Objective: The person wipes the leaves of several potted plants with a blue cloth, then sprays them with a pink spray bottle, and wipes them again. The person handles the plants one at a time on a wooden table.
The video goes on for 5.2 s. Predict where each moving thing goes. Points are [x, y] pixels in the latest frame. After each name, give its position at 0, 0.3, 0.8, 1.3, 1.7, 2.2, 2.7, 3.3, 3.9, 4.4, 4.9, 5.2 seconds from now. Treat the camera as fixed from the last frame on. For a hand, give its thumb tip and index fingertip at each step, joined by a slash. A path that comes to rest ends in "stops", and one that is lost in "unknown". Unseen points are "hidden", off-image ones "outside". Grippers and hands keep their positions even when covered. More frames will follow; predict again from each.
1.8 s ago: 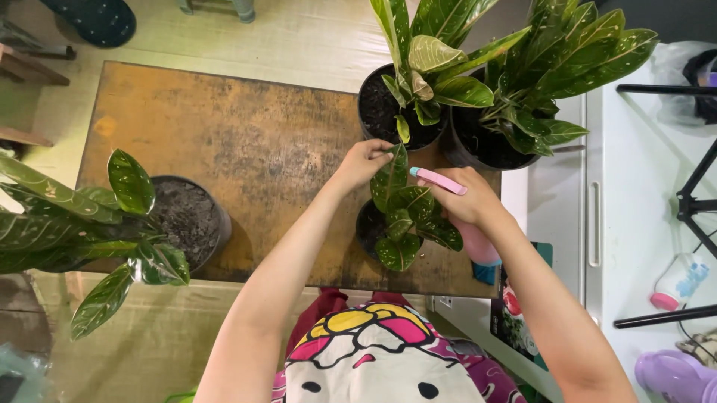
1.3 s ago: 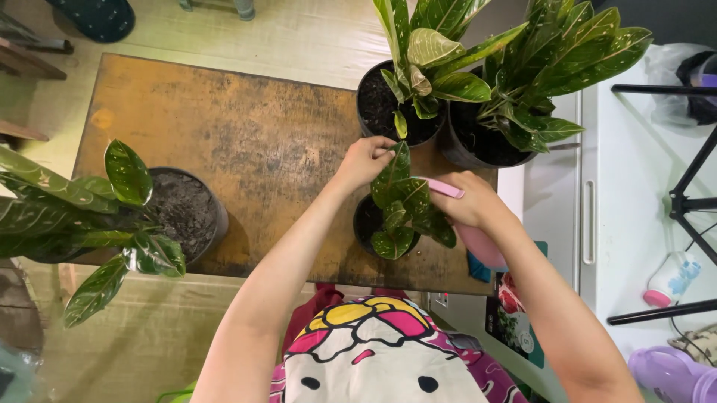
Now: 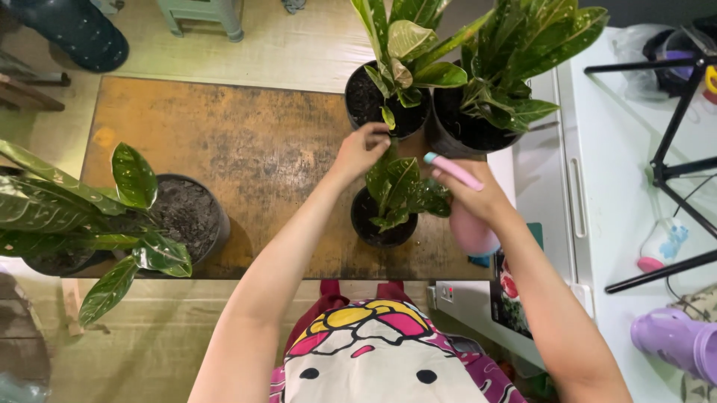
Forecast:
pink spray bottle: [470, 222] [495, 224] [523, 207] [493, 206] [490, 192] stops
blue cloth: [479, 261] [479, 261] [479, 261] [479, 261] [477, 261] [472, 254] [433, 223] [387, 247] [355, 247] [308, 249] [318, 242] [402, 266]
left hand: [388, 145]/[389, 129] [350, 140]/[351, 130] [408, 279]/[391, 282] [473, 228]/[466, 206] [476, 250]/[462, 239] [470, 244]/[460, 243] [409, 269]/[407, 267] [348, 284]/[339, 270] [308, 268]/[303, 254] [293, 270]/[290, 253] [292, 267]/[289, 247] [349, 231]/[351, 218]
right hand: [437, 179]/[434, 176] [485, 172]/[478, 174] [527, 173]/[527, 162] [490, 199]/[510, 176] [480, 224]/[494, 211] [469, 242]/[463, 238] [434, 231]/[436, 217] [396, 256]/[386, 238] [358, 259]/[358, 245] [320, 257]/[304, 240] [328, 245]/[321, 233] [391, 258]/[399, 243]

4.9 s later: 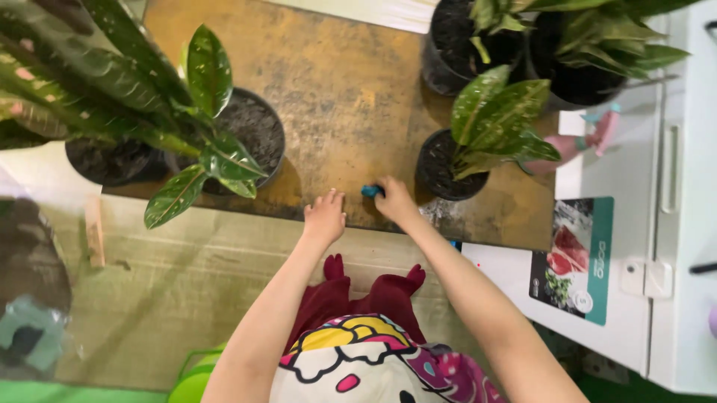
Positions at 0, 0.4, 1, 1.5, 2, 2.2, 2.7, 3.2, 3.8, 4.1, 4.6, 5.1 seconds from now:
blue cloth: [372, 191] [471, 218] [508, 211] [468, 195] [485, 191] [473, 190] [477, 192] [490, 194] [498, 190] [505, 189] [487, 195] [476, 196]
left hand: [343, 215]/[340, 195] [414, 179]/[415, 165] [458, 187]/[459, 176] [474, 177]/[461, 187] [480, 168]/[465, 184] [479, 165]/[465, 190] [495, 165]/[478, 181] [482, 164]/[467, 190] [481, 158]/[471, 189] [472, 160]/[471, 175] [472, 161]/[467, 165] [472, 159]/[458, 156]
right hand: [380, 195]/[373, 183] [457, 209]/[466, 193] [490, 200]/[500, 183] [461, 185]/[464, 177] [468, 176]/[472, 167] [464, 186]/[467, 172] [469, 187]/[469, 172] [480, 189]/[478, 169] [487, 186]/[484, 161] [490, 189]/[482, 164] [482, 198]/[468, 174] [476, 200]/[457, 183]

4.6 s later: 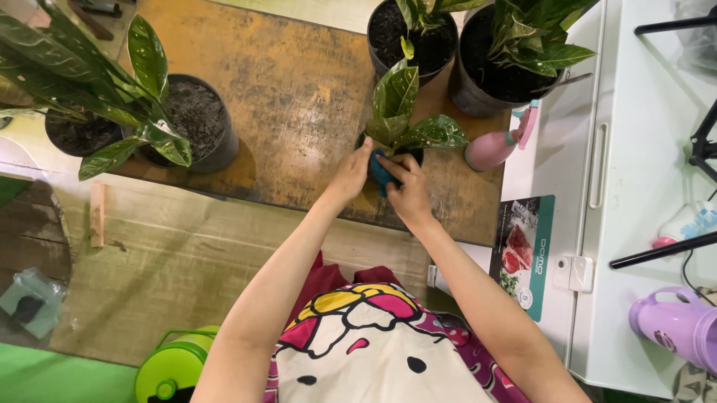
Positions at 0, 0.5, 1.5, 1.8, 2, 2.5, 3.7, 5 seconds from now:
blue cloth: [381, 171] [374, 173] [385, 175] [391, 163] [390, 168] [393, 170] [320, 189] [383, 171]
small speckled plant in black pot: [392, 143] [392, 143] [392, 143] [392, 143] [392, 143] [392, 143] [375, 149] [392, 142]
left hand: [368, 139]/[381, 149] [367, 136]/[373, 140] [381, 141]/[379, 147] [383, 138]/[379, 146] [379, 142]/[379, 146] [381, 141]/[376, 145] [312, 174]/[315, 176] [387, 168]/[385, 159]
right hand: [395, 181]/[377, 155] [391, 183]/[370, 165] [398, 185]/[382, 170] [405, 174]/[388, 148] [403, 181]/[389, 161] [404, 181]/[389, 157] [358, 169]/[382, 159] [397, 172]/[404, 153]

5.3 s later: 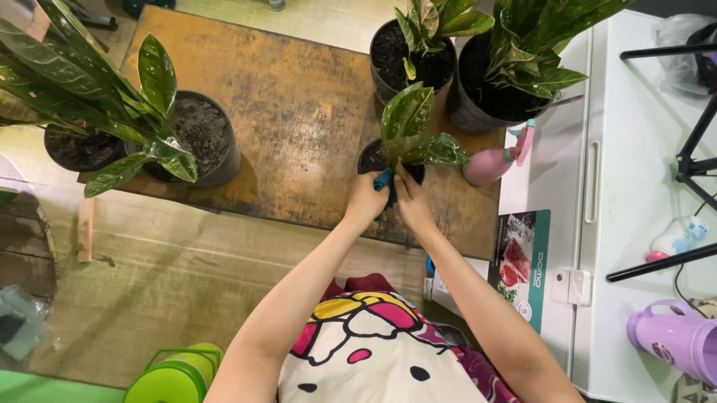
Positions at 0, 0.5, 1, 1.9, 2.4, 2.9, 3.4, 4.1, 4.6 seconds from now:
blue cloth: [383, 182] [385, 182] [384, 184] [381, 185] [381, 205] [427, 224] [447, 191] [437, 210] [431, 221]
small speckled plant in black pot: [393, 160] [393, 160] [393, 160] [393, 160] [393, 160] [393, 160] [389, 171] stops
left hand: [386, 185]/[386, 177] [386, 185]/[387, 187] [384, 186]/[384, 172] [385, 186]/[384, 168] [376, 199]/[376, 183] [419, 218]/[413, 203] [366, 196]/[354, 194] [357, 164]/[357, 158] [374, 146]/[372, 138]
right hand: [397, 176]/[397, 170] [395, 176]/[395, 169] [401, 175]/[394, 167] [390, 185]/[395, 155] [410, 190]/[399, 163] [429, 212]/[434, 201] [431, 169]/[437, 172] [423, 190]/[431, 203] [418, 204]/[419, 210]

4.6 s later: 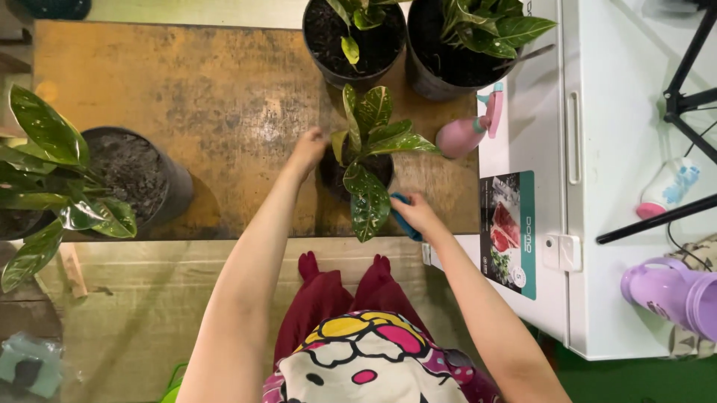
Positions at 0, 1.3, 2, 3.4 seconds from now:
blue cloth: [404, 216] [354, 196] [352, 202] [361, 191]
left hand: [332, 143]/[329, 132] [314, 195]/[349, 184] stops
right hand: [387, 201]/[391, 206] [370, 206]/[356, 199] [366, 210]/[357, 202] [362, 196]/[358, 184]

